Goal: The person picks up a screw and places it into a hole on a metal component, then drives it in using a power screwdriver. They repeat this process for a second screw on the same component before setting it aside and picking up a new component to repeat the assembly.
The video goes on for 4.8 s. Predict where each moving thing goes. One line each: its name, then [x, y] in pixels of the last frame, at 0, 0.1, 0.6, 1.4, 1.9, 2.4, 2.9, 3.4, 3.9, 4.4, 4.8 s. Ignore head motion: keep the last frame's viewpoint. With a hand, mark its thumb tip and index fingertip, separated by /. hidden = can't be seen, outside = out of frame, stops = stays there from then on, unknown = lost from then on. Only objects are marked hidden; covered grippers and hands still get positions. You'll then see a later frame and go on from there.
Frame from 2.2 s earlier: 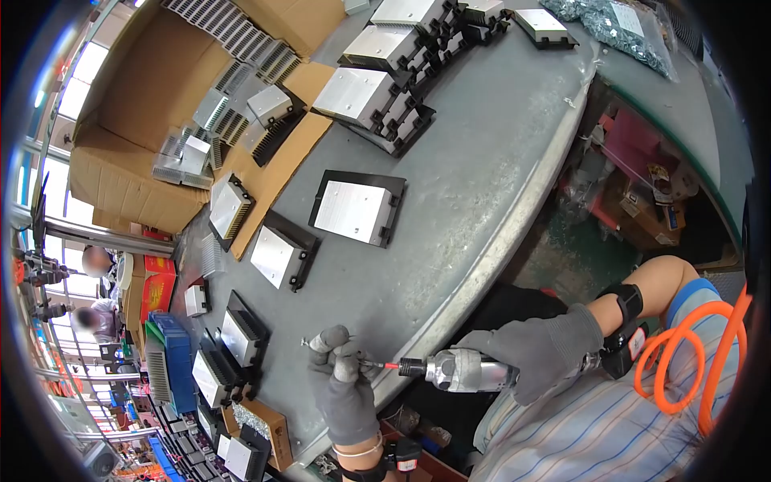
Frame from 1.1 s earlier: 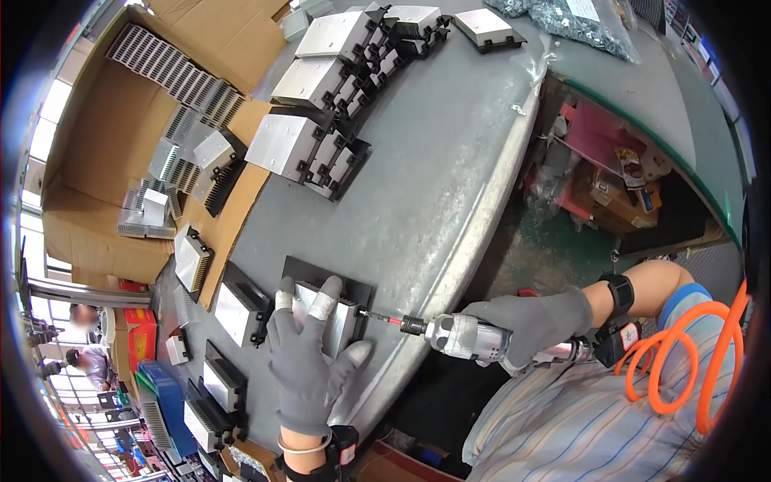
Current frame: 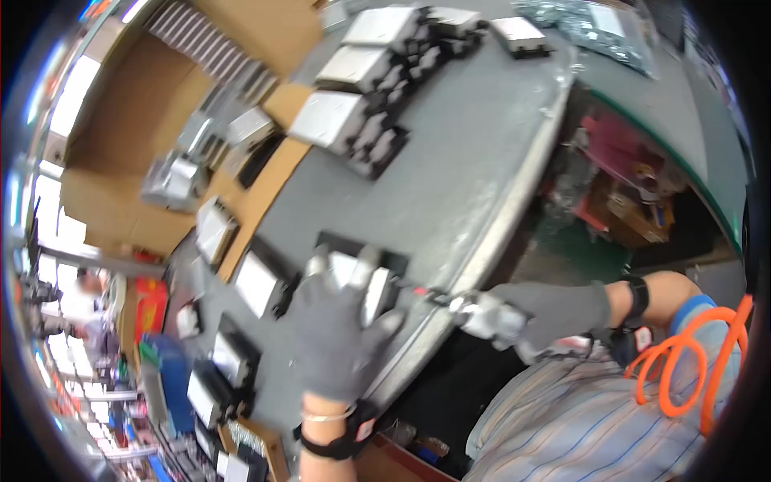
silver pneumatic screwdriver: [492, 318] [499, 328] [469, 370] [448, 388] [452, 391] [486, 333] [479, 333] [496, 324] [485, 353] [468, 384] [466, 386]
silver heat sink on dark plate: [359, 282] [352, 280] [347, 281] [347, 281] [347, 281] [347, 281] [350, 283] [356, 280] [355, 302] stops
small screw: hidden hidden hidden [339, 380] [337, 386] [379, 302] [377, 305] hidden hidden hidden hidden
left hand: [395, 316]/[372, 252] [394, 308]/[353, 256] [295, 369]/[282, 364] [315, 380]/[333, 373] [319, 389]/[339, 373] [393, 331]/[327, 260] [390, 330]/[364, 248] [377, 312]/[341, 246] [338, 345]/[295, 332] [295, 364]/[287, 359] [335, 386]/[347, 371]
right hand: [524, 355]/[487, 330] [536, 364]/[492, 336] [506, 401]/[466, 370] [492, 413]/[444, 374] [502, 411]/[441, 399] [517, 363]/[478, 335] [514, 365]/[477, 338] [529, 358]/[493, 331] [518, 386]/[471, 358] [508, 407]/[456, 373] [510, 410]/[452, 372]

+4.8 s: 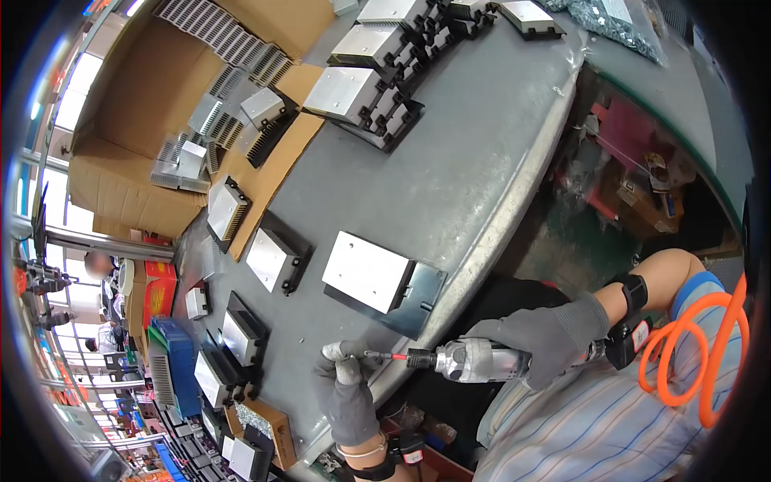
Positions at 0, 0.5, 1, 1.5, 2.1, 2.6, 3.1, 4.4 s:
silver pneumatic screwdriver: [482, 361] [484, 369] [509, 336] [500, 325] [496, 324] [518, 323] [477, 361] [460, 364]
silver heat sink on dark plate: [370, 274] [370, 274] [370, 274] [373, 274] [374, 273] [355, 255] stops
small screw: [360, 353] [369, 365] [387, 325] [403, 290] [404, 288] hidden hidden hidden
small screw: [301, 341] [301, 341] [301, 341] [301, 341] [301, 341] [302, 337] [302, 333] [348, 360]
left hand: [348, 359]/[360, 345] [365, 369]/[363, 354] [398, 341]/[347, 301] [420, 307]/[365, 249] [425, 306]/[369, 251] [353, 311]/[305, 295] [295, 338]/[289, 342] [337, 364]/[326, 346]
right hand: [527, 386]/[468, 347] [531, 388]/[481, 350] [542, 366]/[496, 333] [532, 357]/[495, 329] [527, 356]/[491, 328] [548, 356]/[510, 327] [514, 385]/[463, 349] [503, 389]/[450, 351]

